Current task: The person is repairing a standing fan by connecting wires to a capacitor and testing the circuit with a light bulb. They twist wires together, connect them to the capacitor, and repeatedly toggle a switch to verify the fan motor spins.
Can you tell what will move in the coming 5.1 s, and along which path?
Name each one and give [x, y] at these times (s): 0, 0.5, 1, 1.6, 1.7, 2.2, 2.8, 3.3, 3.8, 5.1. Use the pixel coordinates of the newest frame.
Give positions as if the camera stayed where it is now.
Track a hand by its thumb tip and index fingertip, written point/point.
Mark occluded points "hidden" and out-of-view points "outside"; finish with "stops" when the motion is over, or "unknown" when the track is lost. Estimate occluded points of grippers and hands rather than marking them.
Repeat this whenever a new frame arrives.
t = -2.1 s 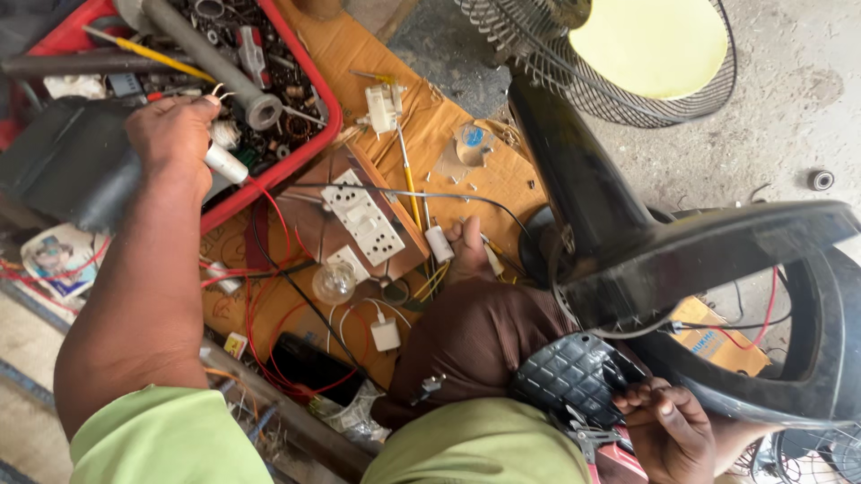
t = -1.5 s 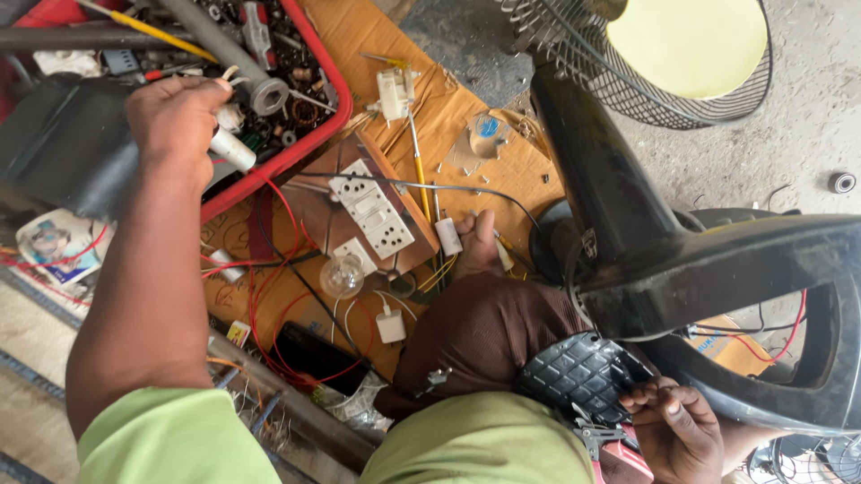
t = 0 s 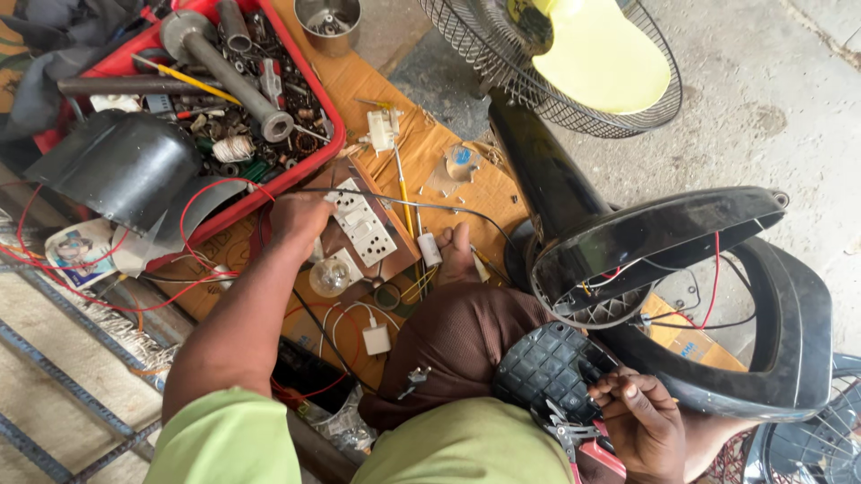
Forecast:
white cylindrical capacitor: [316, 250] [317, 248] [317, 248] [315, 248] [316, 248] [316, 247] [239, 175] [250, 153] hidden [519, 415]
thin colored fan lead wires: [605, 352] [606, 353] [606, 354] [606, 349] [606, 349] [606, 347] [610, 353] [602, 340] [593, 326] [568, 317]
left hand: [334, 205]/[328, 205] [333, 199]/[324, 203] [334, 198]/[327, 203] [333, 198]/[325, 202] [332, 198]/[325, 201] [333, 197]/[326, 200] [242, 122]/[234, 124] [253, 102]/[244, 100] unknown
right hand: [632, 389]/[626, 385] [635, 391]/[626, 387] [635, 391]/[628, 387] [636, 388]/[629, 384] [636, 387]/[630, 383] [636, 386]/[629, 386] [644, 391]/[637, 388] [647, 382]/[639, 379] [611, 375]/[615, 371] [580, 334]/[579, 316]

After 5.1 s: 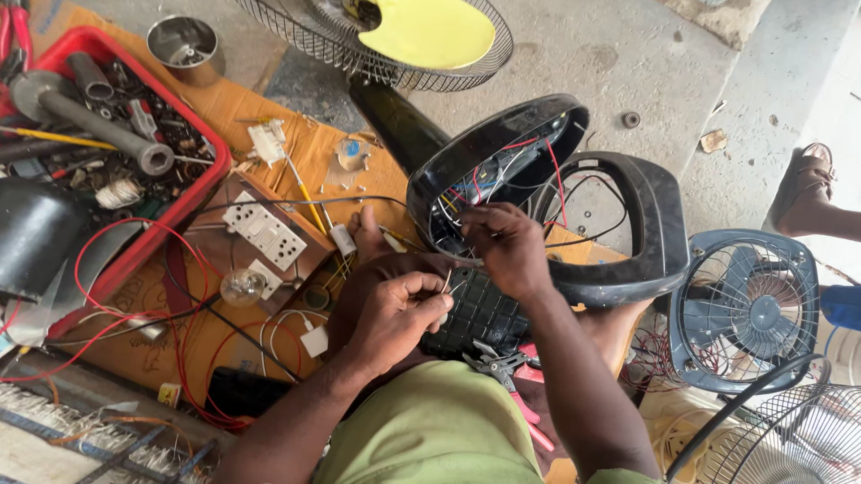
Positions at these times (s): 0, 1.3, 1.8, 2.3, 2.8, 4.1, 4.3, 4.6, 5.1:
left hand: [449, 300]/[451, 299] [468, 266]/[472, 268] [467, 235]/[466, 228] [467, 237]/[465, 230] [462, 241]/[464, 235] [453, 238]/[452, 231] stops
right hand: [473, 231]/[465, 216] [480, 239]/[480, 235] [478, 239]/[478, 233] [477, 237]/[478, 230] [477, 237]/[490, 225] [467, 235]/[472, 220] [466, 237]/[469, 223] [469, 233]/[471, 224] [479, 222]/[477, 232]

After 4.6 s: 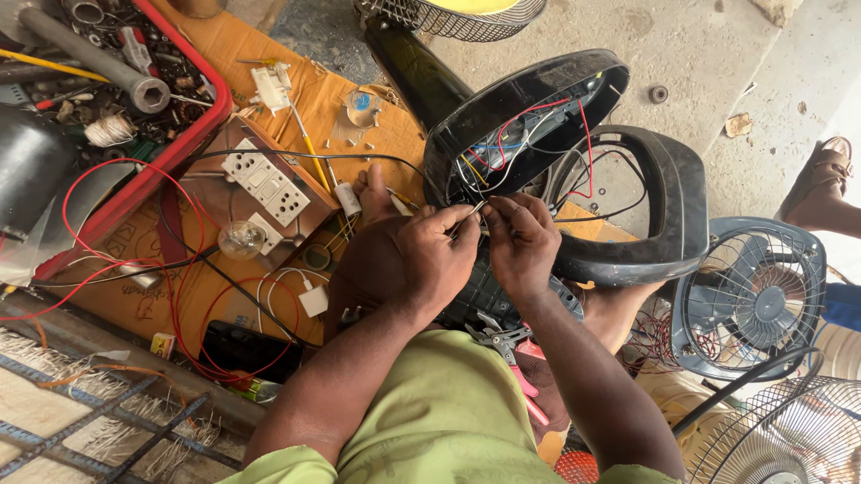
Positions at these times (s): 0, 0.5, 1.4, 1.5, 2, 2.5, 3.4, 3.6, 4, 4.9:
left hand: [474, 215]/[471, 207] [471, 217]/[470, 209] [473, 216]/[471, 206] [472, 216]/[470, 206] [475, 215]/[472, 204] [473, 217]/[472, 207] [473, 223]/[472, 213] [468, 232]/[469, 224] [481, 233]/[482, 226] [487, 204]/[500, 204]
right hand: [489, 210]/[493, 200] [499, 199]/[496, 209] [490, 207]/[493, 203] [493, 203]/[490, 204] [495, 214]/[502, 199] [503, 201]/[494, 209] [507, 201]/[508, 187] [480, 197]/[490, 177] [507, 190]/[510, 185] [499, 204]/[502, 201]

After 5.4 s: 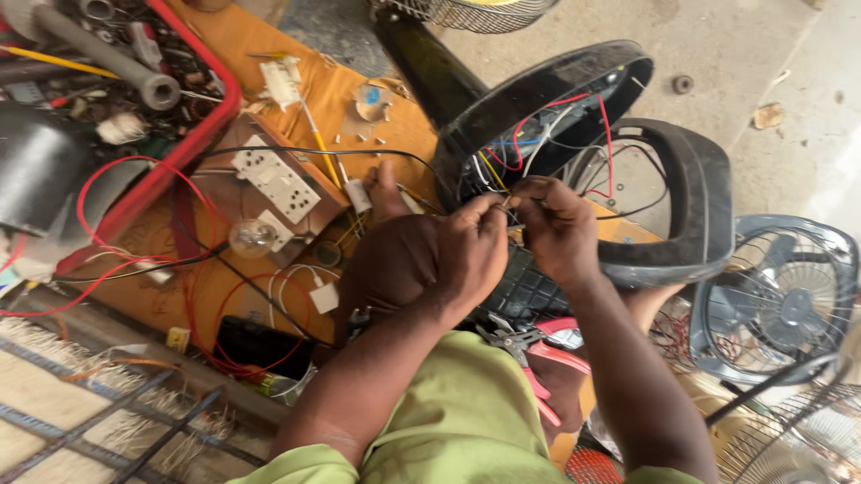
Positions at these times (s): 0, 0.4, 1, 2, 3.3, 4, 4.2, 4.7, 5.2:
white cylindrical capacitor: hidden [457, 227] [456, 228] [456, 224] hidden [527, 210] stops
black plug with power cord: hidden hidden hidden hidden hidden [284, 309] [309, 314] [386, 328] [227, 183]
left hand: [499, 203]/[507, 200] [511, 211]/[521, 198] [513, 216]/[527, 198] [513, 215]/[524, 197] [517, 314]/[515, 274] [283, 306]/[272, 312] [316, 320]/[314, 318] [397, 340]/[390, 314] [232, 190]/[223, 180]
right hand: [518, 204]/[516, 195] [530, 199]/[546, 183] [535, 206]/[536, 192] [535, 203]/[534, 193] [542, 216]/[548, 202] [555, 240]/[568, 214] [579, 267]/[580, 251] [612, 317]/[610, 292] [635, 330]/[633, 305]

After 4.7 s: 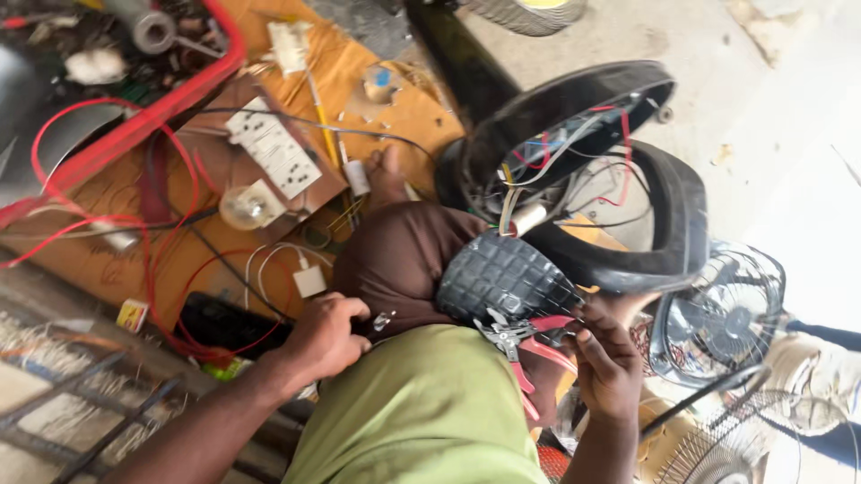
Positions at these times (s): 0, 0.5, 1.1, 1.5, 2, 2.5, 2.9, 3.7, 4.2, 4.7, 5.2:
black plug with power cord: [361, 324] [208, 143] [228, 116] [232, 120] [235, 116] [246, 113] [249, 118] [248, 118] [245, 115] [236, 123] [236, 123]
black standing fan with yellow blades: [474, 81] [474, 81] [474, 81] [474, 81] [474, 81] [474, 81] [474, 81] [474, 81] [474, 81] [474, 81] [471, 99]
left hand: [371, 338]/[367, 310] [215, 152]/[205, 139] [231, 125]/[216, 114] [230, 131]/[215, 121] [234, 127]/[220, 117] [243, 123]/[228, 114] [236, 126]/[229, 119] [241, 124]/[231, 122] [250, 116]/[216, 122] outside outside
right hand: [586, 333]/[587, 310] [603, 347]/[602, 324] [639, 345]/[632, 332] [637, 345]/[636, 328] [636, 338]/[634, 325] [628, 348]/[629, 335] [624, 347]/[623, 333] [624, 350]/[624, 338] [630, 329]/[631, 315] [633, 322]/[639, 306] [625, 307]/[630, 291]

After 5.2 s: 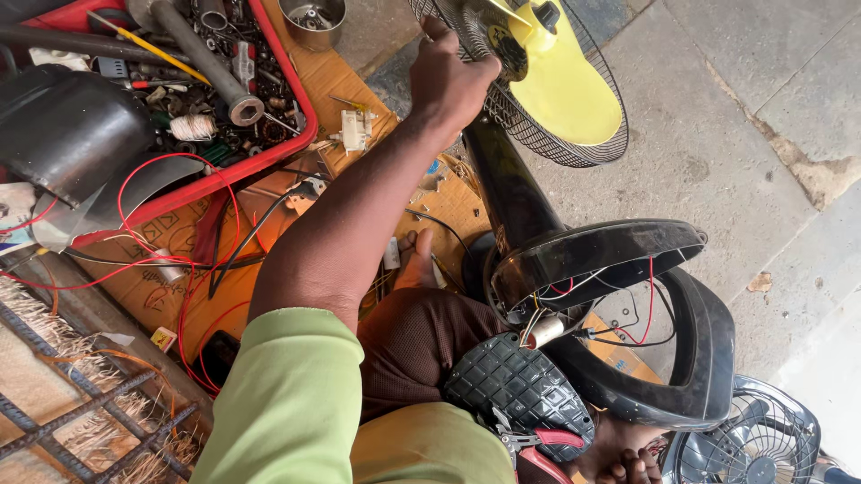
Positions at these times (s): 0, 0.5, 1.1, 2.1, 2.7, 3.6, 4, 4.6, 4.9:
left hand: [495, 59]/[440, 28] [495, 56]/[448, 19] [486, 56]/[464, 38] [318, 181]/[285, 189] [311, 179]/[299, 188] [313, 182]/[301, 189] [313, 182]/[302, 188] [316, 185]/[301, 185] [316, 186]/[295, 191]
right hand: [640, 421]/[647, 404] [640, 426]/[647, 411] [649, 440]/[654, 423] [642, 463]/[648, 451] stops

